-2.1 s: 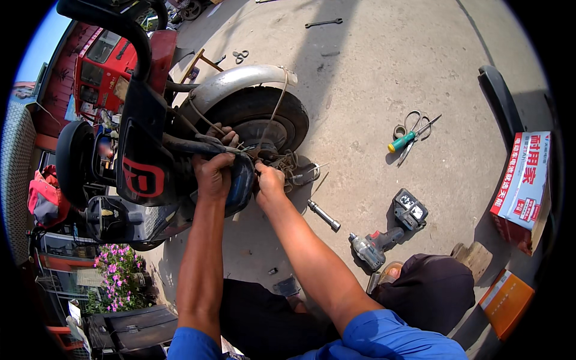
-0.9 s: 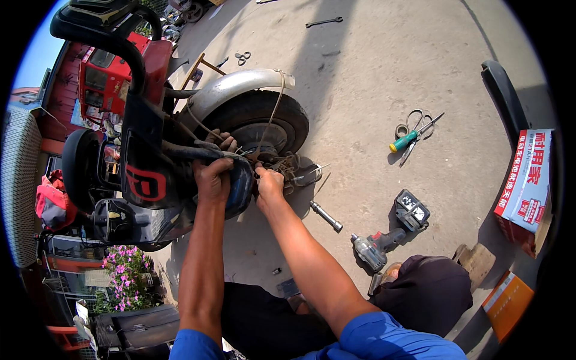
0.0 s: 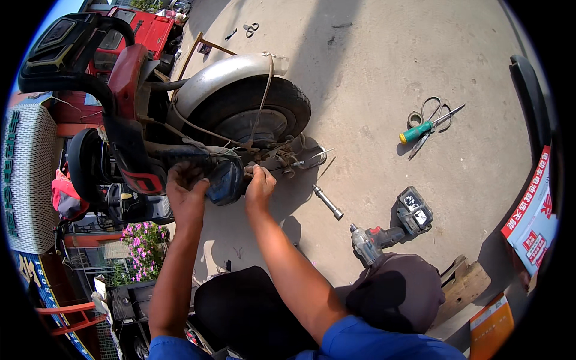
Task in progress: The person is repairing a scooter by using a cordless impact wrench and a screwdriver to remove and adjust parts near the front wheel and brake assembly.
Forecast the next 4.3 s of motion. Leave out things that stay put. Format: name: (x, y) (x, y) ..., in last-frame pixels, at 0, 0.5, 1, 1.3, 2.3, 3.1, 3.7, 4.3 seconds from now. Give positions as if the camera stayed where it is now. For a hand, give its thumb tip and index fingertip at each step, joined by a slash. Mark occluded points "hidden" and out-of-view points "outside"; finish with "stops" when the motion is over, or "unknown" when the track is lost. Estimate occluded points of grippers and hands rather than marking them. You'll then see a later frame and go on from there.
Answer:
gray cordless impact wrench: (392, 236) (392, 236) (392, 236) (392, 236) (383, 223) (327, 232) (318, 227) (314, 221)
silver socket extension bar: (328, 202) (328, 202) (335, 197) (327, 198) (271, 194) (272, 191) (263, 186) (263, 182)
left hand: (205, 180)/(191, 163) (315, 216)/(309, 221) (343, 197)/(338, 203) (331, 199)/(327, 205) (273, 198)/(279, 198) (270, 191)/(279, 191) (263, 193)/(274, 189) (263, 187)/(272, 185)
right hand: (258, 167)/(247, 169) (327, 127)/(322, 124) (320, 137)/(324, 136) (307, 136)/(313, 133) (383, 244)/(377, 226) (328, 250)/(323, 230) (314, 249)/(313, 227) (311, 243)/(309, 222)

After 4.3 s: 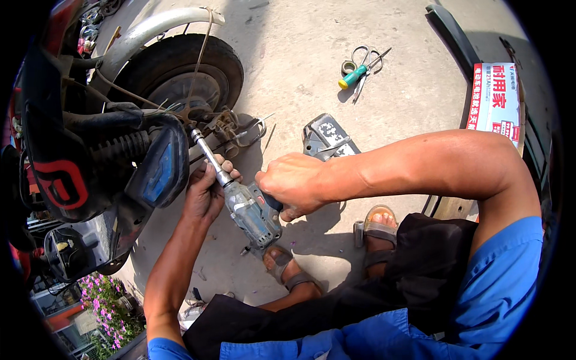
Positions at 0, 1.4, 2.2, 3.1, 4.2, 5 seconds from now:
gray cordless impact wrench: (284, 184) (284, 176) (286, 176) (390, 170) (396, 159) (400, 159)
silver socket extension bar: (210, 156) (210, 153) (213, 154) (289, 209) (351, 212) (352, 209)
left hand: (210, 165)/(220, 160) (209, 160)/(219, 154) (211, 160)/(220, 156) (291, 218)/(292, 221) (214, 176)/(216, 178) (356, 209)/(345, 211)
right hand: (291, 212)/(278, 188) (294, 205)/(286, 190) (290, 198)/(281, 190) (388, 182)/(384, 181) (397, 169)/(391, 167) (400, 170)/(388, 161)

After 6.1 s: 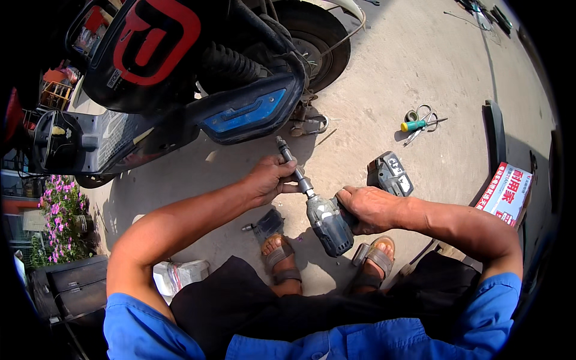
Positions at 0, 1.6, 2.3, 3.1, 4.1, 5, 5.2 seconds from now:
gray cordless impact wrench: (358, 207) (312, 190) (299, 188) (301, 187) (295, 195) (284, 196) (285, 194)
silver socket extension bar: (294, 166) (252, 151) (252, 146) (246, 144) (246, 148) (240, 141) (239, 141)
left hand: (296, 161)/(298, 165) (229, 112)/(232, 102) (227, 106)/(238, 104) (221, 120)/(219, 103) (228, 125)/(230, 106) (220, 118)/(225, 106) (219, 116)/(225, 104)
right hand: (358, 228)/(348, 205) (303, 200)/(298, 193) (293, 200)/(285, 192) (292, 195)/(286, 190) (283, 206)/(280, 191) (272, 198)/(277, 190) (271, 193)/(275, 188)

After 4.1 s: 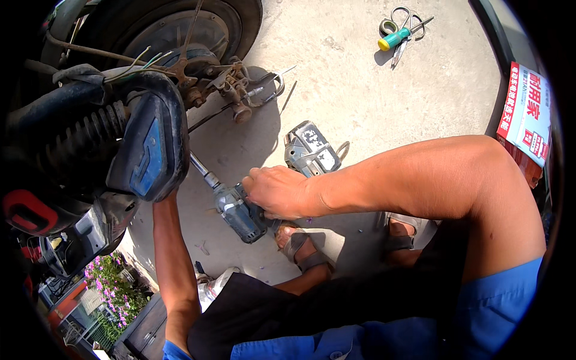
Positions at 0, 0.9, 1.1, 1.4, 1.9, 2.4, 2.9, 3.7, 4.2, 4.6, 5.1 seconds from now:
gray cordless impact wrench: (274, 188) (264, 193) (263, 190) (267, 187) (266, 183) (259, 194) (262, 191) stops
left hand: (174, 145)/(163, 126) (166, 138)/(164, 124) (165, 137)/(164, 121) (171, 139)/(169, 122) (161, 135)/(161, 123) (155, 135)/(160, 122) stops
right hand: (265, 207)/(255, 193) (252, 201)/(251, 192) (248, 198)/(249, 190) (252, 194)/(252, 186) (254, 190)/(250, 183) (245, 202)/(245, 193) (248, 200)/(247, 190) (253, 197)/(250, 189) stops

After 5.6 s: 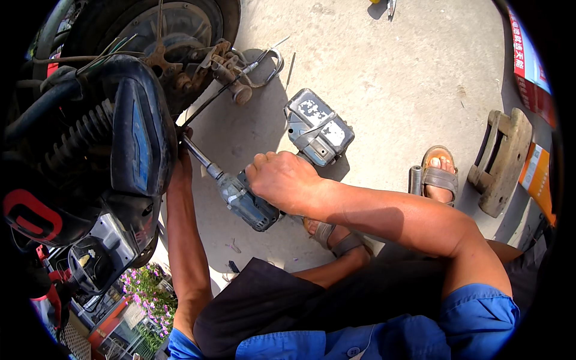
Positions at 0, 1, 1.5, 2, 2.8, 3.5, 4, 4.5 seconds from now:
gray cordless impact wrench: (279, 170) (279, 171) (279, 171) (279, 172) (285, 174) (412, 117) (447, 89) (447, 89)
silver socket extension bar: (201, 156) (201, 157) (201, 157) (201, 156) (210, 153) (329, 118) (379, 92) (379, 92)
left hand: (160, 137)/(163, 125) (172, 137)/(164, 125) (172, 137)/(164, 124) (170, 137)/(166, 126) (178, 132)/(171, 120) (171, 128)/(164, 116) (172, 133)/(165, 122) (175, 128)/(170, 120)
right hand: (270, 183)/(265, 174) (270, 183)/(264, 174) (270, 183)/(264, 174) (269, 183)/(264, 174) (279, 182)/(270, 168) (403, 128)/(394, 115) (422, 52)/(418, 42) outside

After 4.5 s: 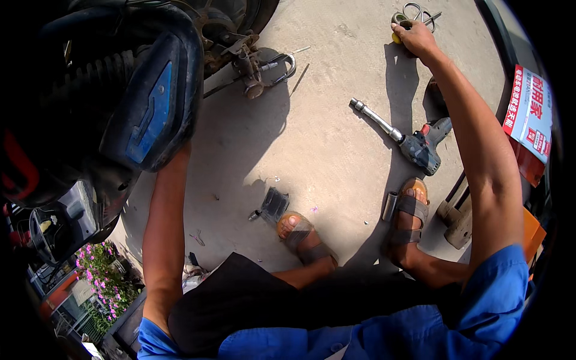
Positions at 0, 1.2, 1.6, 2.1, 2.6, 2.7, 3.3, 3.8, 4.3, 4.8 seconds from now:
green and yellow screwdriver: (415, 28) (219, 170) (218, 171) (220, 171) (219, 169) (218, 168) (219, 168) (220, 167) (238, 159) (283, 171)
left hand: (167, 107)/(164, 97) (170, 111)/(163, 94) (168, 112)/(162, 94) (166, 113)/(161, 94) (169, 111)/(164, 94) (169, 111)/(164, 94) (166, 115)/(156, 96) (168, 113)/(156, 94) (170, 114)/(165, 95) (231, 125)/(231, 114)
right hand: (392, 23)/(399, 27) (232, 209)/(243, 196) (233, 210)/(243, 196) (235, 212)/(245, 197) (232, 208)/(243, 199) (230, 204)/(242, 197) (221, 190)/(236, 197) (223, 194)/(238, 201) (249, 185)/(260, 183) (281, 118)/(282, 123)

